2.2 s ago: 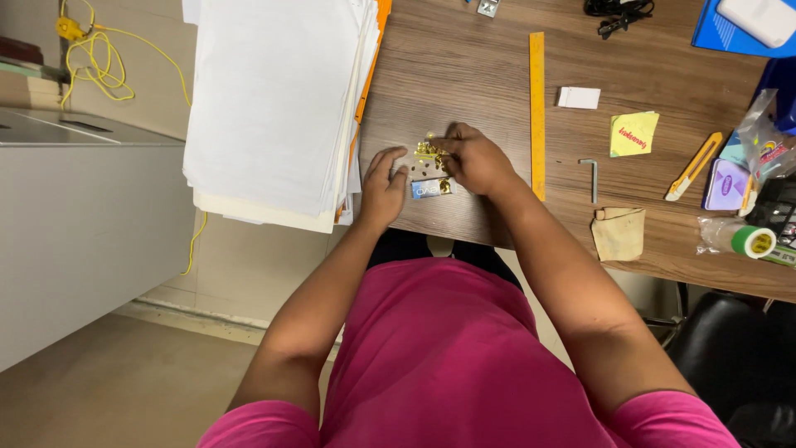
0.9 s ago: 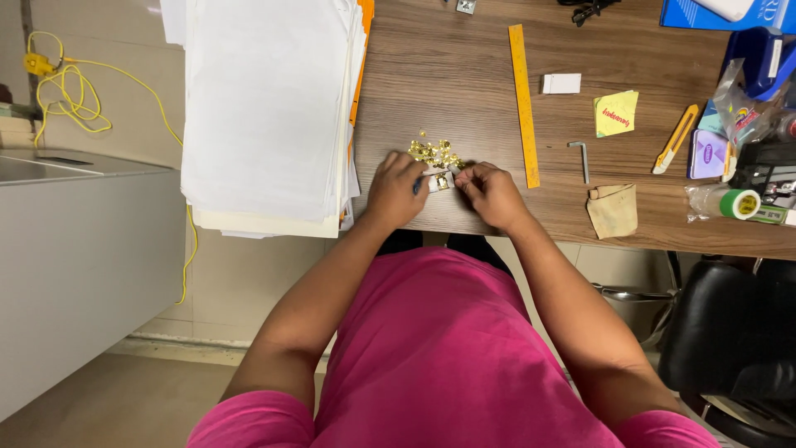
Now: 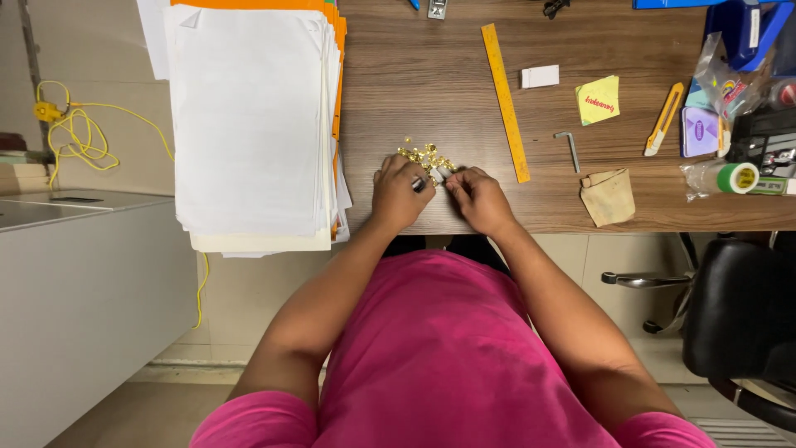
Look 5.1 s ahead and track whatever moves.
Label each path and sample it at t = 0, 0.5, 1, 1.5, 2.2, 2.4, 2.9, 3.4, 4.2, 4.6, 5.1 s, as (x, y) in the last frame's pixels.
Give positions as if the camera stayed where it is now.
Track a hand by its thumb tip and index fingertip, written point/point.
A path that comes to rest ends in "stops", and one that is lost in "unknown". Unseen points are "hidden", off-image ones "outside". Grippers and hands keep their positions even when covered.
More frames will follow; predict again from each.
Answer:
left hand: (429, 184)/(422, 178) (428, 176)/(423, 165) (571, 179)/(573, 168) (783, 174)/(789, 167) (766, 158)/(779, 144) (690, 159)/(695, 143) (462, 173)/(461, 166) (401, 160)/(405, 145) (406, 156)/(413, 154) (401, 153)/(410, 147) (426, 167)/(428, 161)
right hand: (450, 186)/(451, 182) (460, 183)/(456, 175) (565, 214)/(560, 206) (680, 237)/(673, 231) (719, 226)/(706, 224) (688, 212)/(677, 209) (570, 174)/(560, 167) (450, 159)/(438, 132) (433, 149)/(427, 137) (440, 154)/(438, 150) (455, 163)/(446, 157)

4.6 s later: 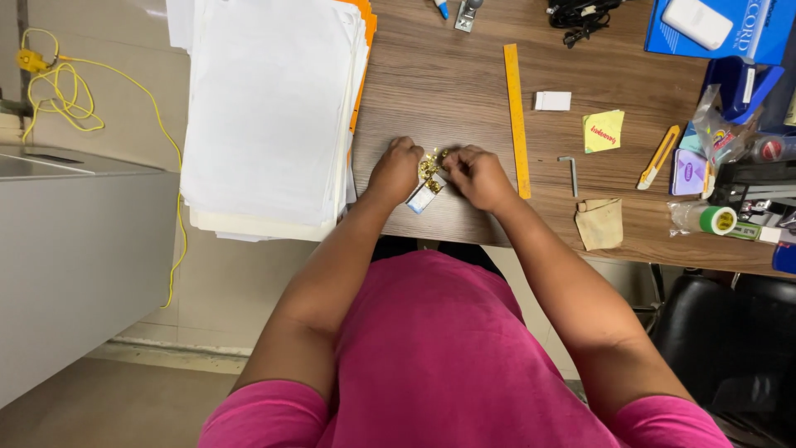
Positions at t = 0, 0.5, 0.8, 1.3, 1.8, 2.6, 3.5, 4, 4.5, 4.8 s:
small blue thumbtack box: (424, 195) (424, 195) (435, 191) (435, 186) (439, 188) (421, 202) (420, 198) (419, 197) (413, 201) (404, 204)
white chalk stick: (448, 179) (447, 172) (456, 177) (474, 169) (508, 163) (501, 163) stops
left hand: (412, 161)/(421, 157) (435, 178)/(438, 172) (436, 183)/(439, 175) (441, 196)/(433, 174) (445, 193)/(438, 171) (420, 214)/(420, 192) (423, 211)/(422, 187) (424, 209)/(422, 186) (416, 211)/(415, 190) (409, 215)/(405, 193)
right hand: (451, 167)/(449, 163) (463, 179)/(455, 171) (464, 188)/(466, 173) (477, 183)/(485, 174) (510, 172)/(518, 171) (459, 172)/(463, 152) (444, 169)/(439, 163) (439, 195)/(432, 188) (468, 172)/(468, 148) (450, 174)/(446, 154)

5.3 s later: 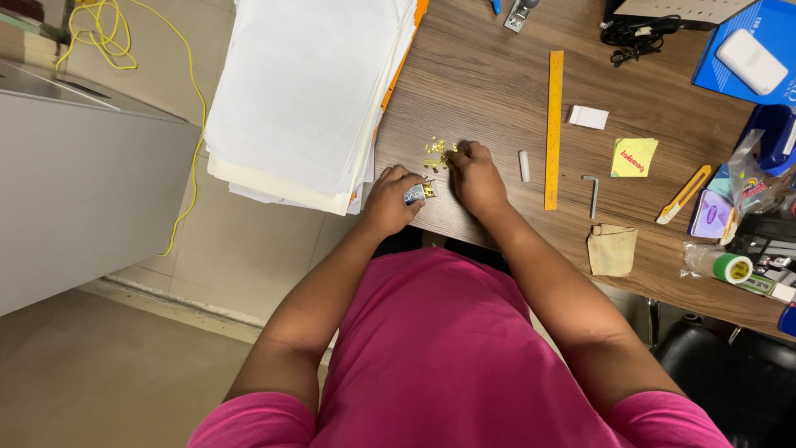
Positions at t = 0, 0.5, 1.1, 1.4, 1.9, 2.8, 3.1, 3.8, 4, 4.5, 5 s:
small blue thumbtack box: (418, 193) (420, 191) (444, 192) (448, 191) (451, 190) (423, 184) (402, 188) (415, 191) (423, 190) (430, 191) (433, 190)
left hand: (422, 205)/(422, 181) (424, 204)/(424, 181) (445, 205)/(448, 181) (447, 204)/(449, 181) (451, 199)/(456, 174) (424, 191)/(421, 170) (405, 195)/(401, 173) (417, 200)/(415, 178) (425, 198)/(423, 177) (431, 201)/(432, 180) (433, 200)/(434, 178)
right hand: (451, 166)/(448, 153) (471, 161)/(470, 154) (465, 192)/(462, 183) (476, 188)/(467, 176) (490, 188)/(486, 177) (460, 169)/(455, 144) (426, 179)/(427, 141) (464, 170)/(456, 154) (469, 165)/(467, 157) (446, 186)/(445, 176) (470, 183)/(465, 171)

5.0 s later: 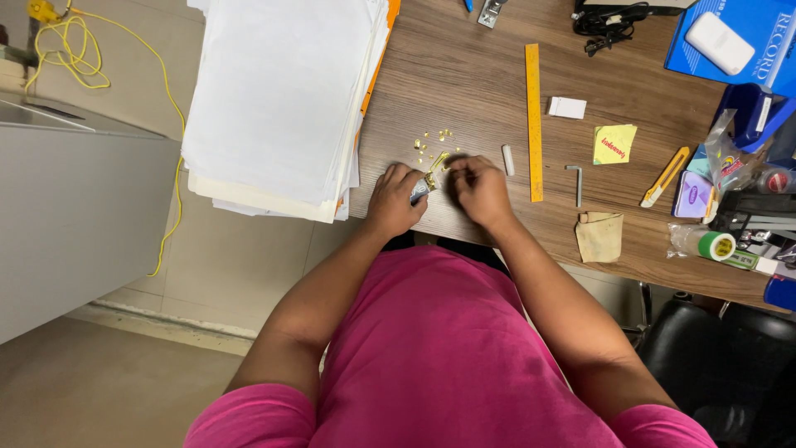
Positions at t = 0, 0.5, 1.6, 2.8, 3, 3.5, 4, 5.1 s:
small blue thumbtack box: (422, 188) (422, 190) (423, 194) (432, 180) (438, 174) stops
yellow paper clip: (439, 161) (439, 161) (439, 161) (481, 156) (489, 159) (564, 199) (737, 274) hidden
left hand: (423, 198)/(422, 176) (425, 201)/(425, 179) (425, 204)/(423, 183) (443, 187)/(439, 154) (466, 172)/(465, 149) (550, 197)/(549, 191) (703, 264)/(699, 265) (746, 261)/(743, 262)
right hand: (459, 178)/(453, 167) (457, 173)/(452, 160) (450, 178)/(449, 181) (489, 167)/(485, 156) (495, 173)/(492, 162) (552, 210)/(554, 200) (710, 282)/(711, 270) outside

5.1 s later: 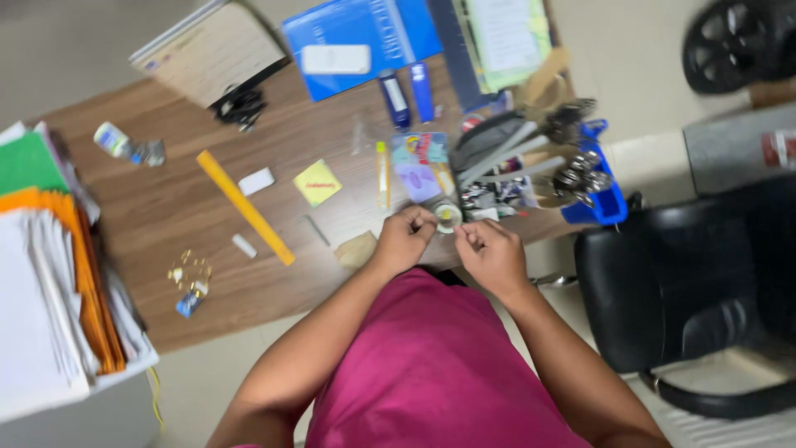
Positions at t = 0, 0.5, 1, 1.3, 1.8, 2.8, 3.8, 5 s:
small blue thumbtack box: (190, 301) (190, 301) (174, 301) (175, 310) (170, 315) (168, 291) (168, 291) (173, 303)
pile of gold thumbtacks: (189, 269) (189, 269) (189, 269) (189, 269) (189, 269) (189, 269) (189, 269) (172, 281)
left hand: (431, 224)/(434, 224) (271, 271)/(274, 266) (163, 325)/(140, 307) (158, 331)/(146, 315) (160, 334)/(149, 319) (331, 269)/(328, 253) (295, 270)/(288, 259) (174, 317)/(162, 302)
right hand: (456, 230)/(465, 230) (289, 271)/(286, 262) (207, 292)/(201, 274) (179, 285)/(168, 273) (157, 276)/(152, 274) (423, 225)/(427, 220) (326, 242)/(326, 233) (181, 279)/(144, 267)

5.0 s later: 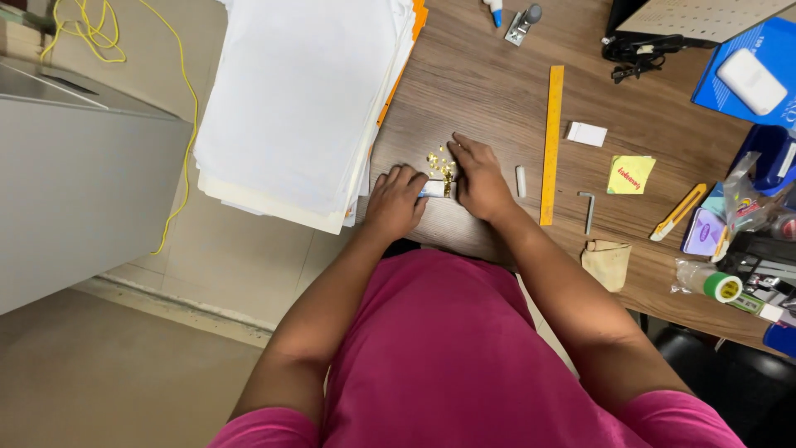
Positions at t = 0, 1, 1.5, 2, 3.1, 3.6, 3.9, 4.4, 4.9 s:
small blue thumbtack box: (433, 188) (425, 197) (426, 194) (425, 190) (424, 176) (423, 176) (424, 177) (425, 189) (434, 195)
left hand: (425, 201)/(425, 180) (415, 209)/(417, 189) (417, 206)/(418, 186) (417, 204)/(416, 185) (422, 190)/(413, 168) (421, 187)/(412, 165) (421, 189)/(412, 167) (420, 202)/(413, 181) (431, 210)/(422, 188)
right hand: (468, 177)/(452, 141) (462, 185)/(446, 168) (451, 192)/(451, 185) (462, 195)/(456, 187) (444, 205)/(453, 201) (444, 204)/(446, 197) (441, 206)/(443, 196) (451, 201)/(455, 196) (449, 191)/(454, 188)

